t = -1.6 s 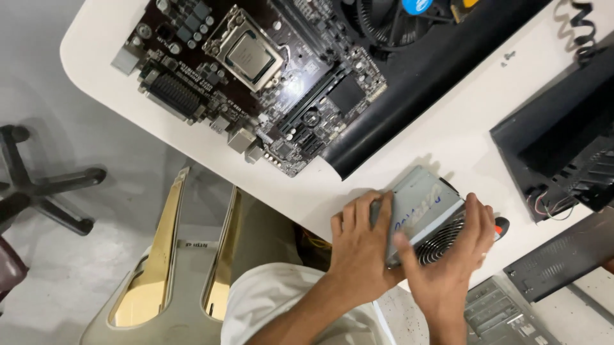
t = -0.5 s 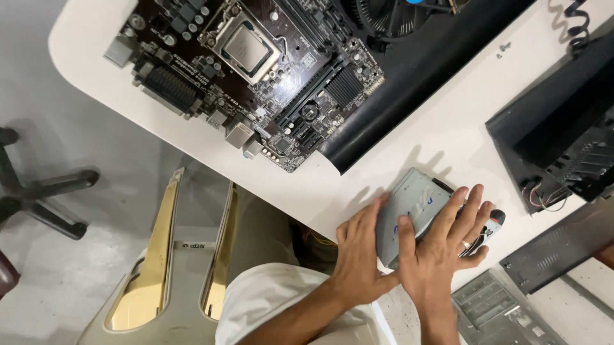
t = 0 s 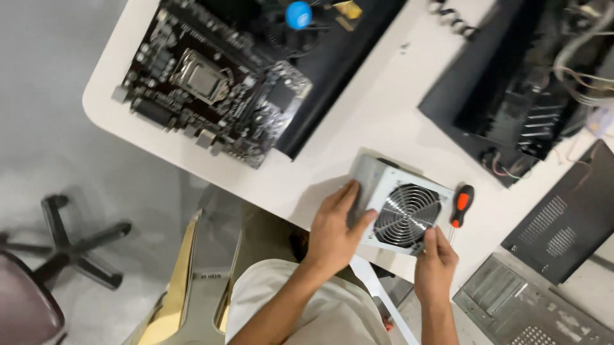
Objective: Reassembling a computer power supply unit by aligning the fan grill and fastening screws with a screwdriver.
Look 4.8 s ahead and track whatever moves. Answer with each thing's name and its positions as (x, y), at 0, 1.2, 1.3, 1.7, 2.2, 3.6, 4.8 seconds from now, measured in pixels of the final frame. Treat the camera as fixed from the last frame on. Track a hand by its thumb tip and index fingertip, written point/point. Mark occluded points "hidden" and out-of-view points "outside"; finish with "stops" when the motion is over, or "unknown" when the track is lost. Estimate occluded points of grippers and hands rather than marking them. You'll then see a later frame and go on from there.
orange and black screwdriver: (460, 213) (460, 213) (460, 213) (460, 213) (463, 214) outside outside
small screw: hidden hidden hidden hidden hidden (593, 299) (465, 203)
left hand: (374, 212)/(357, 183) (427, 291)/(461, 183) (423, 281)/(460, 183) (389, 254)/(464, 182) (436, 53)/(446, 58) (586, 302)/(590, 288) (466, 208)/(484, 182)
right hand: (430, 229)/(422, 243) (436, 290)/(482, 218) (432, 282)/(475, 218) (435, 278)/(473, 224) (473, 223)/(488, 219) outside outside

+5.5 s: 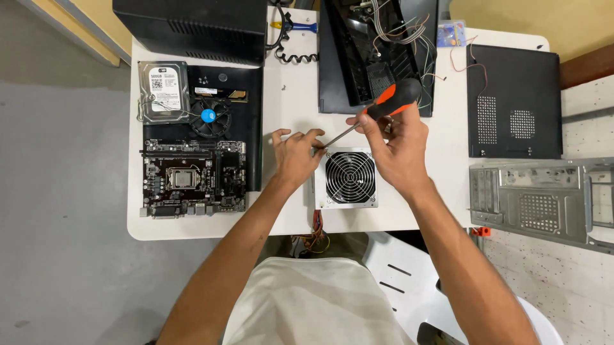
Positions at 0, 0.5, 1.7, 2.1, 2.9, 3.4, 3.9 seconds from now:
orange and black screwdriver: (372, 112) (371, 116) (350, 126) (350, 139) (370, 134) stops
left hand: (322, 150)/(324, 135) (317, 155)/(322, 136) (324, 149)/(331, 147) (329, 151)/(334, 153) (332, 154)/(336, 153) (334, 152)/(337, 152) (343, 159)/(346, 134)
right hand: (364, 115)/(372, 104) (365, 120)/(373, 110) (353, 131)/(371, 75) (329, 127)/(383, 109) (343, 137)/(400, 118) (388, 136)/(371, 128) (358, 142)/(358, 107)

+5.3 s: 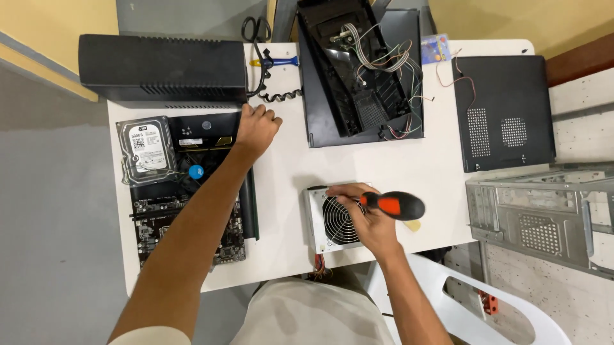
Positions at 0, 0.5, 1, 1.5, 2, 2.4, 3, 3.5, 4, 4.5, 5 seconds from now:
orange and black screwdriver: (376, 201) (374, 196) (457, 218) (539, 263) (555, 278) (587, 277) (547, 200) (462, 169) (448, 174) (426, 185) (429, 188)
small screw: hidden hidden hidden (369, 208) (398, 232) (423, 232) (404, 199) (380, 186) hidden hidden hidden
left hand: (270, 121)/(274, 124) (271, 129)/(275, 127) (295, 131)/(299, 118) (364, 207)/(377, 182) (395, 225)/(410, 193) (424, 226)/(434, 185) (404, 198)/(408, 159) (381, 186)/(387, 158) (382, 186)/(392, 172) (387, 195)/(388, 192) (396, 205)/(394, 206)
right hand: (335, 196)/(331, 188) (339, 192)/(333, 189) (393, 197)/(392, 192) (524, 255)/(518, 246) (558, 280)/(546, 268) (576, 272)/(559, 263) (492, 193)/(488, 189) (427, 173)/(426, 176) (415, 179)/(415, 177) (407, 193)/(409, 193) (404, 201)/(405, 200)

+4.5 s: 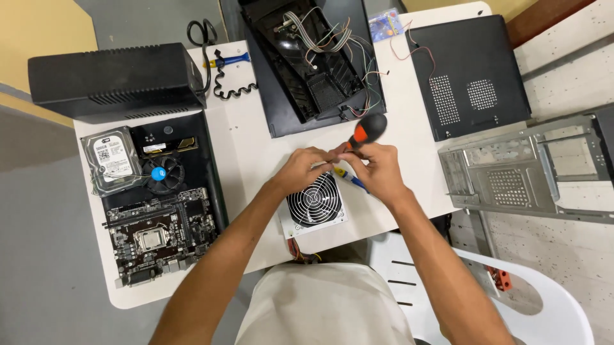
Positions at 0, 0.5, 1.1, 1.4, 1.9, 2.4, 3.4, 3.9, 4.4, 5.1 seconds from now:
orange and black screwdriver: (355, 142) (357, 144) (355, 149) (352, 147) (356, 149) (358, 144) (365, 142) (360, 149) (472, 188) (585, 252)
left hand: (333, 164)/(336, 161) (342, 171)/(341, 173) (345, 177)/(347, 174) (330, 173)/(339, 170) (338, 172)/(333, 177) (344, 171)/(341, 167) (229, 127)/(237, 121) (231, 122)/(233, 125) (319, 195)/(313, 187) (383, 240)/(378, 233)
right hand: (338, 153)/(340, 152) (337, 162)/(337, 160) (339, 165)/(337, 164) (335, 165)/(339, 162) (344, 161)/(348, 162) (340, 162)/(350, 156) (336, 159)/(348, 153) (340, 159)/(337, 155) (415, 189)/(421, 184) (554, 245)/(564, 246)

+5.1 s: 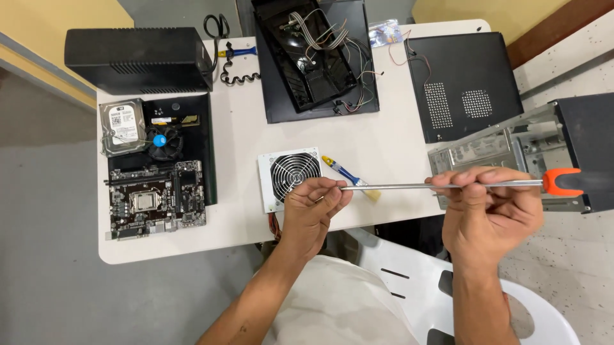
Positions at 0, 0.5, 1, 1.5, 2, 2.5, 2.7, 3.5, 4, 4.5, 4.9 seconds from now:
orange and black screwdriver: (499, 184) (483, 185) (407, 183) (382, 187) (350, 191) (345, 192) (339, 189) (341, 190) (343, 201) (336, 200) (335, 199)
left hand: (338, 193)/(333, 185) (332, 197)/(325, 192) (312, 214)/(310, 203) (312, 205)/(307, 206) (324, 209)/(322, 195) (328, 213)/(331, 200) (320, 205)/(325, 204) (318, 203)/(328, 200) (322, 205)/(326, 205) (323, 207)/(326, 206) (327, 207)/(330, 204)
right hand: (472, 178)/(483, 180) (440, 182)/(444, 183) (374, 188)/(379, 187) (355, 192)/(357, 190) (328, 199)/(333, 196) (323, 200)/(321, 196) (309, 202)/(308, 185) (321, 201)/(325, 197) (317, 210)/(321, 198) (321, 205)/(317, 201) (317, 204)/(317, 201)

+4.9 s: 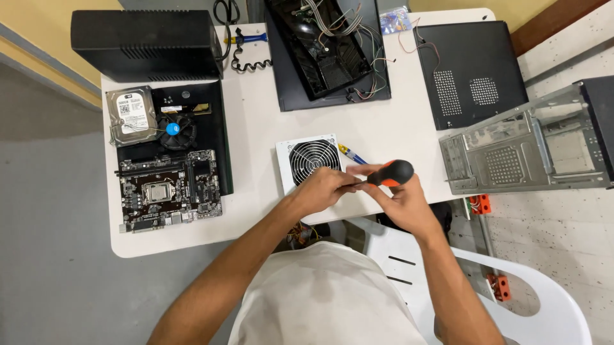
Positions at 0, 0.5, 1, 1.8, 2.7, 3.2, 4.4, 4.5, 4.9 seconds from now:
orange and black screwdriver: (378, 177) (382, 164) (379, 159) (446, 171) (420, 203) (411, 202) (315, 172) (313, 173) (306, 180)
small screw: hidden hidden hidden hidden (284, 215) (279, 208) (280, 195) (281, 195) hidden
left hand: (357, 190)/(359, 187) (236, 98)/(244, 95) (247, 91)/(249, 95) (311, 186)/(309, 176) (280, 222)/(279, 208) (277, 213)/(276, 204) (282, 196)/(280, 195) (282, 196)/(280, 196) (287, 202)/(289, 192)
right hand: (359, 184)/(359, 180) (355, 167)/(362, 170) (364, 163)/(357, 154) (411, 177)/(413, 170) (429, 198)/(431, 195) (413, 196)/(416, 194) (299, 178)/(300, 174) (295, 179)/(295, 175) (287, 185)/(291, 182)

